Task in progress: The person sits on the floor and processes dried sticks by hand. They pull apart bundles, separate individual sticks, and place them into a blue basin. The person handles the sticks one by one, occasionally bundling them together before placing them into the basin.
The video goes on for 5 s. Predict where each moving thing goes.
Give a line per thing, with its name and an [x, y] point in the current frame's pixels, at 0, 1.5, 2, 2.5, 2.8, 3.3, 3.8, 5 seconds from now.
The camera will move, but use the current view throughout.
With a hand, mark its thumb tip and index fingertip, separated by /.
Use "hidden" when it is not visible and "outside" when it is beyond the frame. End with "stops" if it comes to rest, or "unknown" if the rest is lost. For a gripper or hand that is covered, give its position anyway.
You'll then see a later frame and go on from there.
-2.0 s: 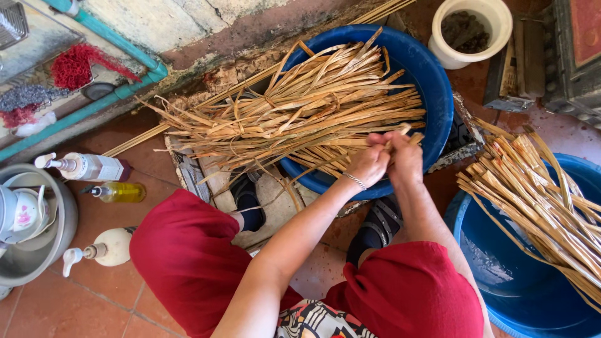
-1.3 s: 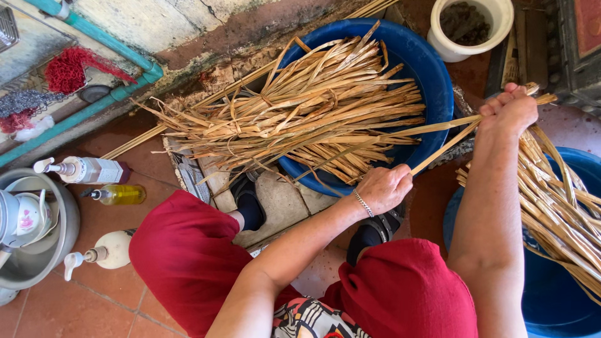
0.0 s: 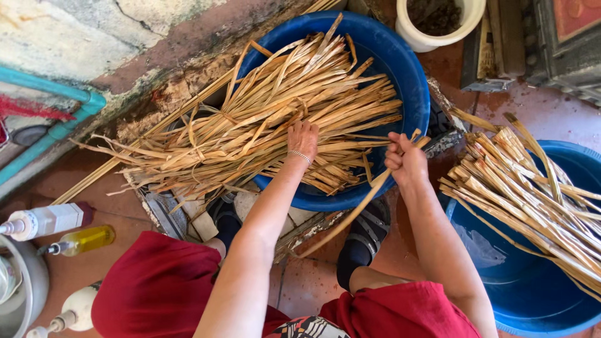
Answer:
bunch of dried stalks: [376, 186] [376, 171] [407, 152] [420, 158] [427, 155] [424, 148] [378, 180] [375, 167]
left hand: [312, 139]/[313, 131] [376, 164]/[371, 170] [381, 184]/[375, 193] [373, 207]/[370, 215] [358, 224]/[354, 232] [295, 221]/[299, 214] [296, 138]/[297, 129] [374, 145]/[376, 146]
right hand: [403, 132]/[391, 135] [416, 115]/[406, 115] [481, 81]/[470, 81] [515, 76]/[501, 79] [524, 78]/[508, 76] [537, 78]/[512, 88] [416, 116]/[413, 123] [386, 129]/[376, 126]

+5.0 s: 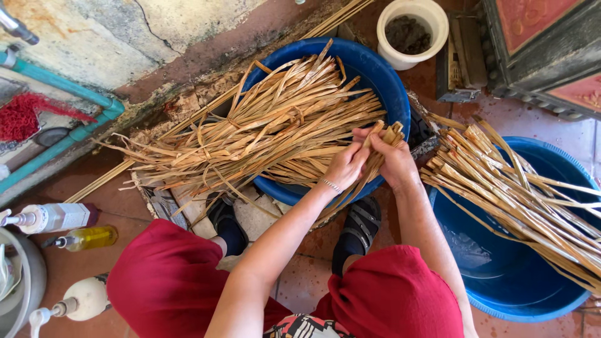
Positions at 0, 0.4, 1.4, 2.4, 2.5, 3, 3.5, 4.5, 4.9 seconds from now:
bunch of dried stalks: [368, 169] [381, 145] [406, 152] [362, 192] [357, 199] [361, 176] [363, 169] [393, 162] [404, 157]
left hand: [367, 151]/[368, 152] [377, 151]/[370, 147] [357, 217]/[351, 216] [310, 163]/[312, 146] [314, 160]/[316, 148] [329, 195]/[334, 185] [357, 156]/[356, 154] [354, 212]/[350, 218] [339, 233]/[336, 236]
right hand: [376, 131]/[366, 130] [400, 116]/[389, 119] [492, 96]/[485, 97] [404, 129]/[407, 137] [395, 136]/[391, 140] [388, 129]/[383, 126] [370, 132]/[360, 136] [467, 102]/[456, 105] [495, 98]/[484, 100]

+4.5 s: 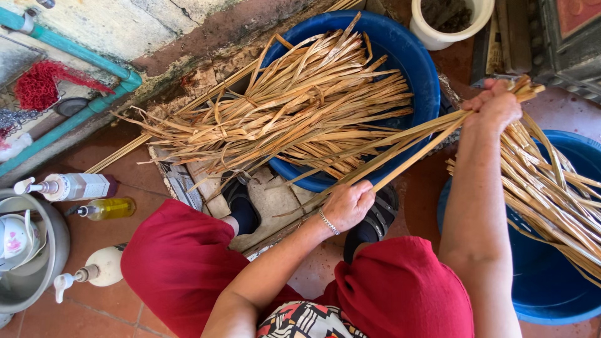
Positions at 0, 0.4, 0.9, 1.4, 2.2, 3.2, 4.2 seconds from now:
bunch of dried stalks: [418, 143] [430, 138] [384, 159] [367, 169] [376, 154] [407, 135] [429, 132]
left hand: [372, 192]/[367, 198] [356, 212]/[351, 215] [318, 127]/[317, 119] [342, 155]/[339, 156] [377, 126]/[375, 126] [379, 173]/[376, 183] [328, 227]/[328, 233]
right hand: [507, 81]/[494, 83] [539, 78]/[527, 80] [455, 92]/[440, 98] [405, 121]/[392, 126] [386, 117]/[374, 114] [474, 89]/[462, 91] [548, 77]/[538, 70]

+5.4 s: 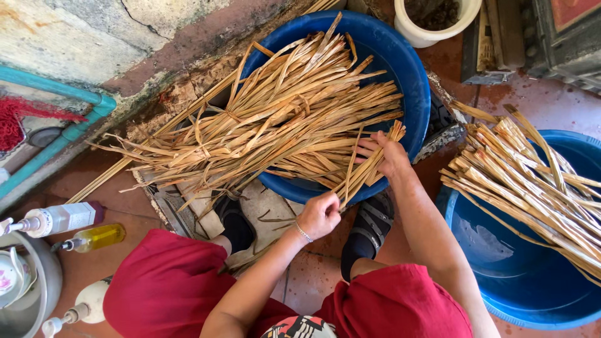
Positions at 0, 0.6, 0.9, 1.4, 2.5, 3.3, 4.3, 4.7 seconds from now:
bunch of dried stalks: [362, 174] [351, 174] [360, 170] [370, 160] [367, 177] [368, 170] [368, 155] [396, 145]
left hand: [336, 210]/[333, 208] [341, 165]/[334, 150] [353, 154]/[349, 157] [352, 191]/[350, 199] [311, 139]/[312, 131] [330, 198]/[324, 193] [358, 172]/[355, 181] [337, 212]/[338, 218]
right hand: [381, 132]/[370, 136] [354, 142]/[357, 139] [363, 134]/[356, 138] [430, 98]/[422, 102] [404, 119]/[402, 124] [401, 121]/[393, 118] [410, 97]/[400, 101] [477, 74]/[464, 76]

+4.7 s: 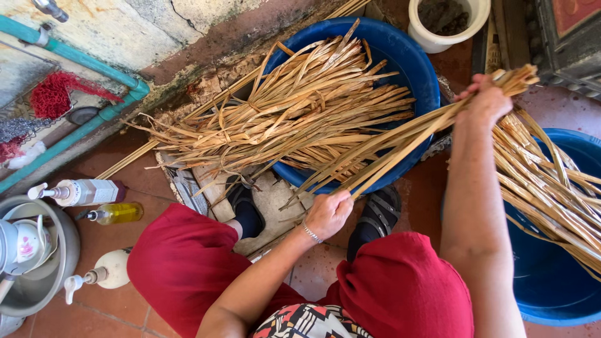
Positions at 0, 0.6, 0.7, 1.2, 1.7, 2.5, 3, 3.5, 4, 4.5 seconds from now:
bunch of dried stalks: [408, 137] [419, 138] [399, 149] [365, 182] [372, 162] [374, 152] [389, 145] [400, 136] [417, 129] [434, 116]
left hand: [349, 197]/[349, 202] [308, 192]/[315, 176] [313, 156]/[314, 148] [330, 147]/[328, 146] [323, 190]/[320, 188] [373, 136]/[368, 137] [378, 162]/[375, 169] [363, 178]/[362, 188] [352, 204]/[352, 213] [336, 200]/[320, 153]
right hand: [489, 75]/[476, 76] [501, 64]/[485, 70] [474, 70]/[457, 78] [404, 127]/[395, 130] [409, 121]/[399, 118] [380, 119]/[374, 119] [431, 92]/[421, 97] [458, 72]/[447, 79] [497, 63]/[484, 66] [535, 35]/[514, 38]

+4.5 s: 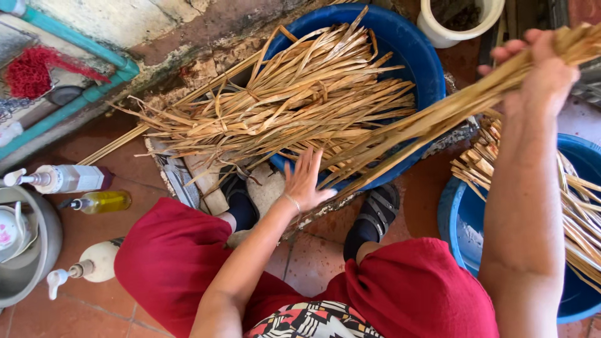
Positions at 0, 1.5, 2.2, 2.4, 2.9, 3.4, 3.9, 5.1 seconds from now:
bunch of dried stalks: [441, 115] [339, 154] [389, 132] [403, 109] [363, 58] [365, 40] [591, 173] [538, 190]
left hand: [337, 195]/[323, 147] [301, 141]/[308, 133] [326, 170]/[324, 136] [369, 155]/[353, 92] [388, 9]/[383, 2] outside [436, 73]/[435, 76] [332, 151]/[331, 135]
right hand: [553, 36]/[531, 38] [358, 147]/[356, 134] [394, 107]/[393, 110] [402, 64]/[400, 70] [353, 122]/[397, 42] [383, 127]/[393, 99] outside [400, 180]/[393, 170]

